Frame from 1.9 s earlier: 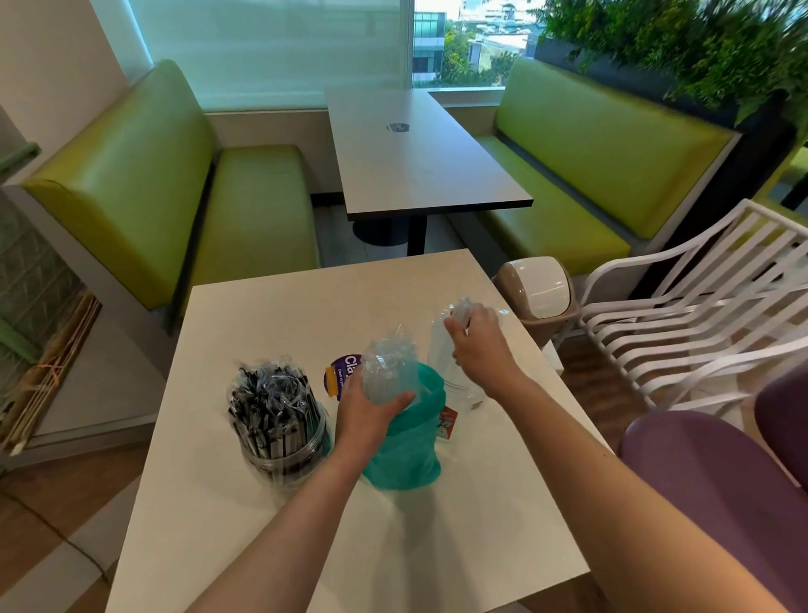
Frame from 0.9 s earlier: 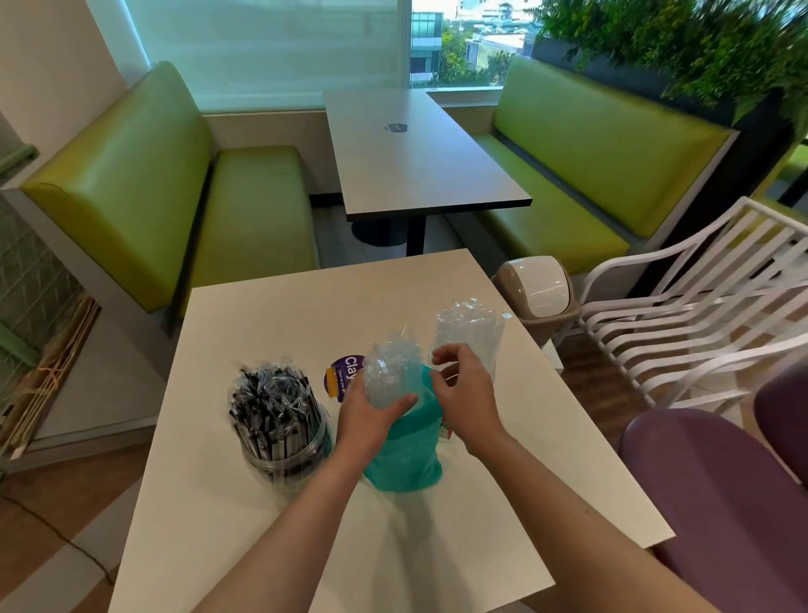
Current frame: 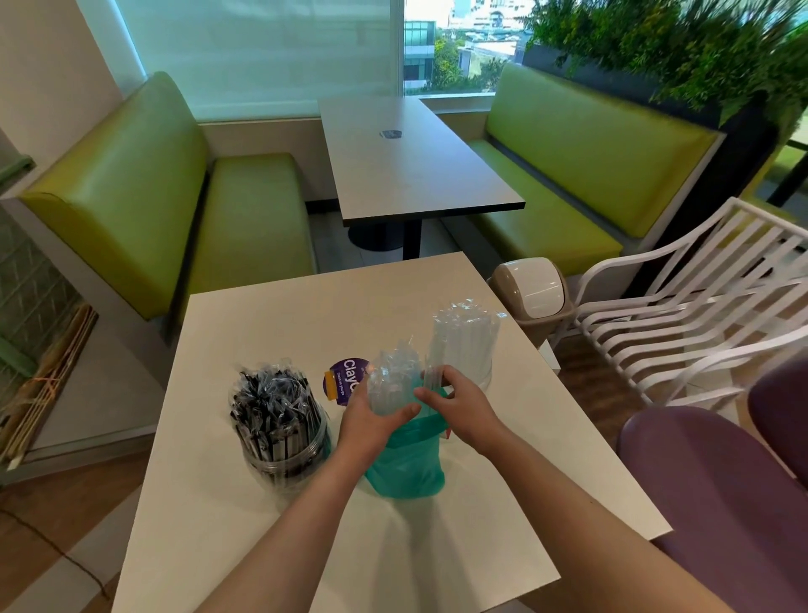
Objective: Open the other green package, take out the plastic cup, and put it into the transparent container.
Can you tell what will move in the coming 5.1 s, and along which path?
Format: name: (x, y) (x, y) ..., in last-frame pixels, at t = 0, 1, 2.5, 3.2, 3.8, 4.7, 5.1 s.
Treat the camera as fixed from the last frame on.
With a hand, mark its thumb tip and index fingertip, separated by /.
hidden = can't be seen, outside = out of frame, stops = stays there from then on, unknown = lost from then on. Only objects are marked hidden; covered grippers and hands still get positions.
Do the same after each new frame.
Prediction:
small bunch of clear wrapped straws: (432, 380) (495, 279) hidden hidden hidden hidden hidden
small bunch of clear wrapped straws: hidden hidden hidden (446, 377) (496, 315) hidden hidden
right hand: (416, 387)/(420, 374) (504, 234)/(497, 234) (429, 370)/(434, 357) (435, 370)/(434, 365) (514, 259)/(510, 256) (440, 365)/(453, 330) (451, 350)/(452, 334)

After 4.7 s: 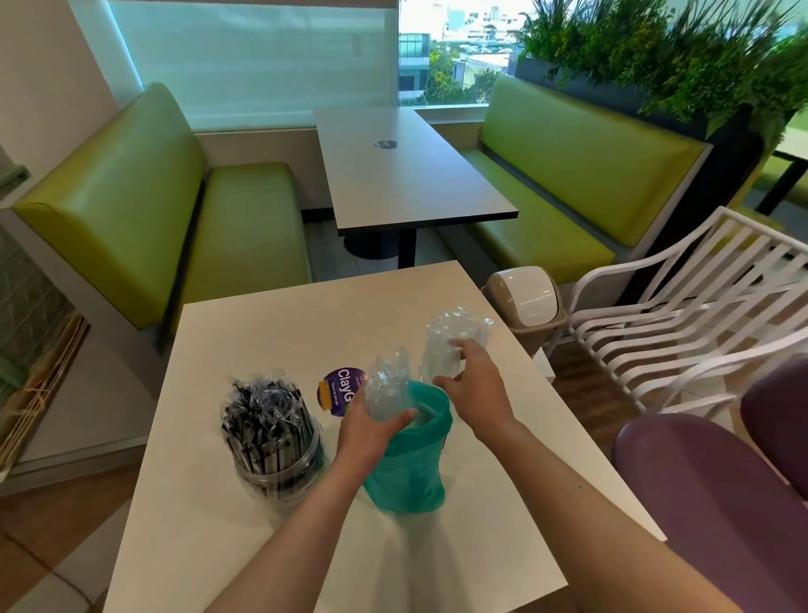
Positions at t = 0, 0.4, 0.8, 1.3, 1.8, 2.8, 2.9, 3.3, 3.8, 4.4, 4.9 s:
green plastic bag: (409, 459) (408, 460) (405, 466) (405, 474) (410, 484) (405, 465) (405, 464) (404, 465) (403, 465) (418, 468) (414, 458)
large bundle of clear wrapped straws: (388, 384) (385, 386) (385, 386) (387, 397) (393, 401) (392, 386) (393, 385) (390, 386) (388, 386) (401, 382) (392, 368)
small bunch of clear wrapped straws: hidden hidden hidden hidden hidden (492, 301) (492, 300) (465, 352) hidden hidden hidden
left hand: (420, 408)/(379, 379) (415, 409)/(378, 380) (412, 410)/(382, 384) (412, 424)/(392, 400) (417, 430)/(403, 401) (419, 403)/(389, 376) (419, 402)/(388, 376) (416, 404)/(388, 377) (414, 405)/(386, 380) (425, 404)/(404, 380) (418, 385)/(391, 365)
right hand: (433, 375)/(446, 340) (444, 360)/(445, 344) (426, 397)/(421, 386) (416, 424)/(416, 384) (413, 424)/(419, 398) (496, 274)/(498, 271) (497, 272)/(501, 269) (451, 364)/(460, 351) (447, 349)/(446, 334) (425, 349)/(428, 320) (418, 351)/(421, 331)

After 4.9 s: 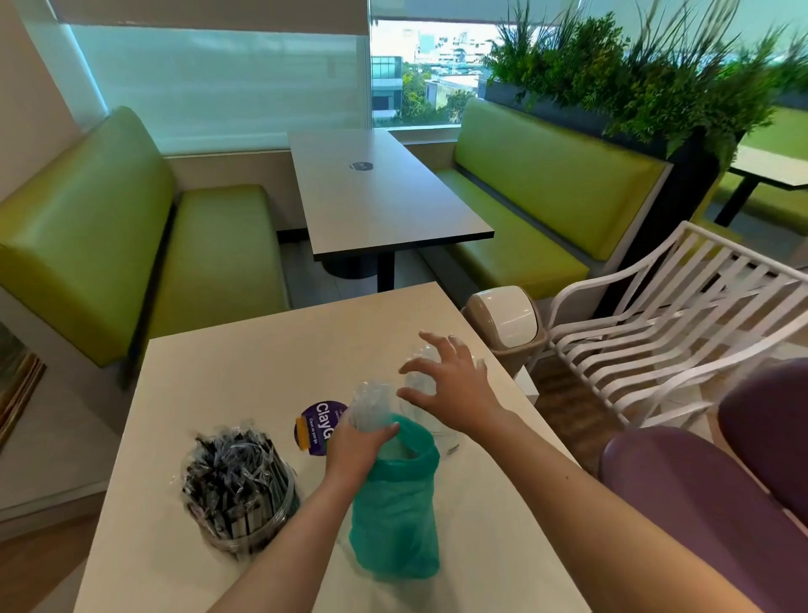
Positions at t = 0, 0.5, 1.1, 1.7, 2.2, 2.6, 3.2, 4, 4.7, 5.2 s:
green plastic bag: (398, 503) (401, 501) (398, 502) (385, 521) (392, 539) (396, 549) (388, 529) (395, 522) (395, 517) (380, 532)
large bundle of clear wrapped straws: (371, 406) (380, 398) (381, 400) (359, 418) (363, 434) (361, 433) (389, 409) (394, 405) (390, 406) (365, 419)
small bunch of clear wrapped straws: hidden hidden hidden hidden hidden (413, 439) (463, 341) (455, 387) hidden hidden
left hand: (399, 423)/(371, 401) (414, 410)/(374, 405) (414, 410)/(374, 407) (394, 428)/(368, 416) (396, 452)/(383, 434) (397, 447)/(382, 431) (412, 420)/(380, 415) (415, 414)/(380, 415) (417, 416)/(382, 412) (399, 430)/(373, 418)
right hand: (397, 390)/(400, 367) (413, 405)/(417, 377) (440, 394)/(431, 345) (401, 446)/(394, 435) (382, 471)/(389, 443) (396, 462)/(395, 448) (455, 329)/(448, 325) (444, 400)/(470, 379) (440, 394)/(447, 355) (382, 468)/(395, 445)

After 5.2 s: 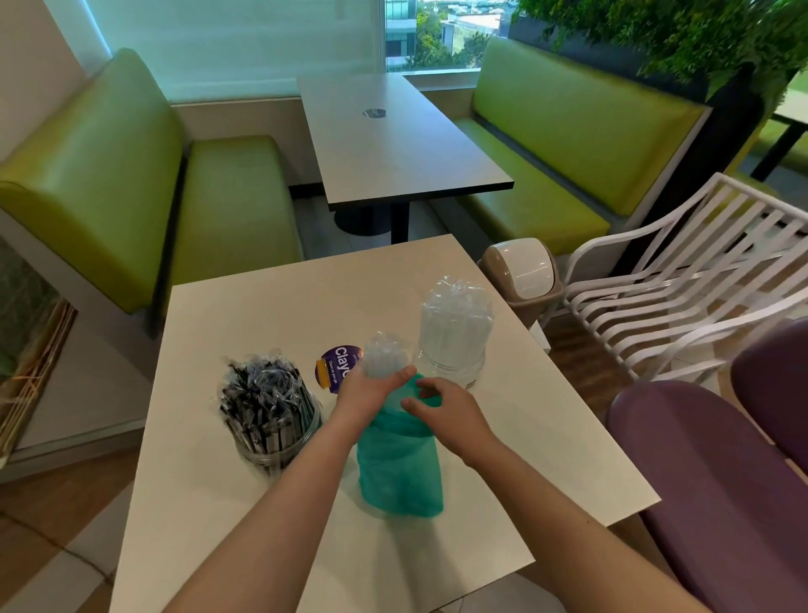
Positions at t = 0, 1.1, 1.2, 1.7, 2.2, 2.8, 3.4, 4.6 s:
green plastic bag: (400, 455) (412, 463) (400, 463) (412, 451) (417, 443) (419, 445) (414, 444) (425, 457)
large bundle of clear wrapped straws: (385, 355) (392, 357) (398, 357) (412, 346) (416, 346) (415, 345) (409, 346) (406, 358)
small bunch of clear wrapped straws: hidden (440, 362) (447, 353) (507, 264) (469, 326) hidden hidden hidden
left hand: (418, 364)/(392, 356) (421, 372)/(407, 367) (424, 372)/(405, 366) (436, 353)/(402, 350) (438, 352)/(413, 344) (437, 352)/(410, 345) (435, 352)/(405, 342) (418, 401)/(412, 370)
right hand: (402, 399)/(414, 380) (430, 370)/(429, 365) (440, 350)/(438, 347) (491, 272)/(494, 265) (456, 337)/(480, 319) (458, 333)/(454, 305) (459, 335)/(462, 309) (422, 389)/(418, 389)

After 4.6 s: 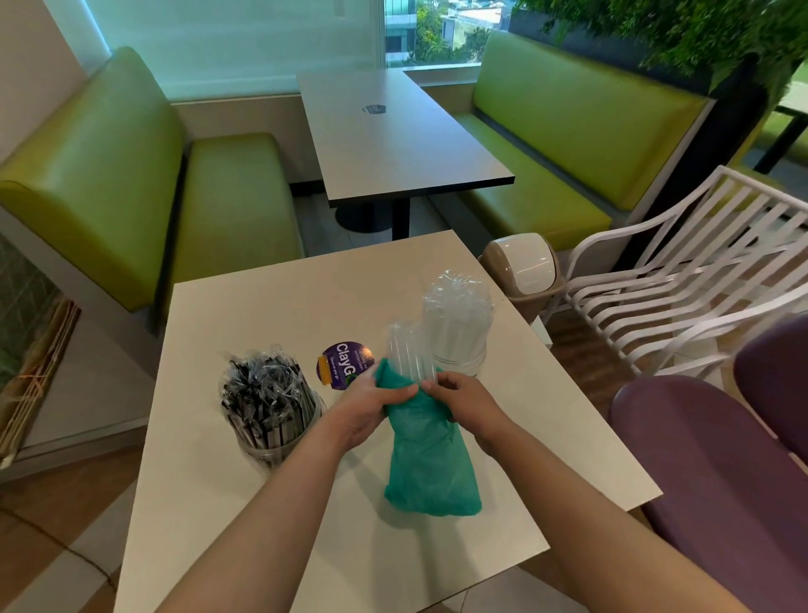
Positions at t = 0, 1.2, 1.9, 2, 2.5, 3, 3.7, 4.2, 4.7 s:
green plastic bag: (427, 451) (402, 453) (401, 441) (401, 441) (406, 441) (403, 441) (407, 456) (409, 462) (413, 446)
large bundle of clear wrapped straws: (407, 353) (404, 343) (393, 334) (392, 334) (388, 334) (380, 336) (403, 333) (415, 335) (412, 338)
small bunch of clear wrapped straws: hidden (497, 263) (451, 305) (448, 309) hidden hidden hidden hidden hidden
small bunch of clear wrapped straws: hidden hidden hidden hidden hidden hidden (432, 346) (441, 343) (484, 291)
left hand: (419, 396)/(413, 365) (418, 359)/(402, 357) (412, 350)/(395, 352) (411, 350)/(395, 351) (414, 351)/(398, 354) (408, 351)/(390, 350) (411, 342)/(419, 354) (424, 345)/(431, 355) (429, 340)/(409, 342)
right hand: (423, 383)/(419, 384) (478, 269)/(485, 269) (439, 281)/(454, 250) (445, 291)/(445, 276) (439, 322)/(435, 309) (419, 371)/(418, 361) (407, 364)/(421, 367) (427, 360)/(427, 356) (474, 278)/(473, 272)

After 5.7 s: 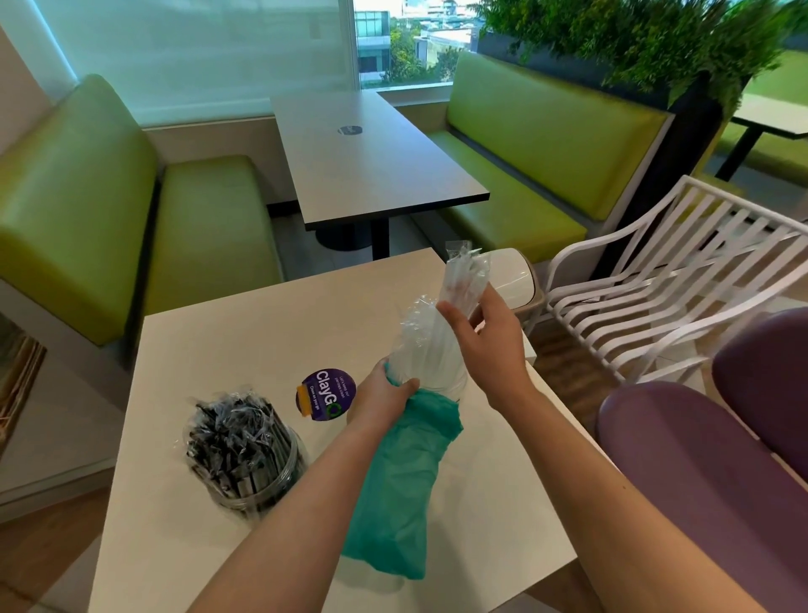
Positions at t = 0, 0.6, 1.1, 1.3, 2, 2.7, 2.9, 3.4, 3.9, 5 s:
small bunch of clear wrapped straws: (454, 306) (444, 334) (437, 335) hidden hidden hidden hidden hidden hidden hidden
left hand: (417, 376)/(396, 359) (417, 377)/(395, 362) (416, 376)/(395, 361) (417, 377)/(394, 362) (418, 377)/(395, 362) (418, 376)/(391, 361) (418, 376)/(392, 361) (418, 376)/(394, 363) (419, 376)/(395, 363) (399, 376)/(385, 388)
right hand: (443, 299)/(457, 276) (427, 318)/(445, 298) (423, 322)/(431, 292) (432, 338)/(429, 329) (414, 345)/(430, 317) (426, 336)/(422, 308) (419, 366)/(429, 308) (434, 345)/(437, 306) (419, 368)/(439, 330) (399, 409)/(393, 405)

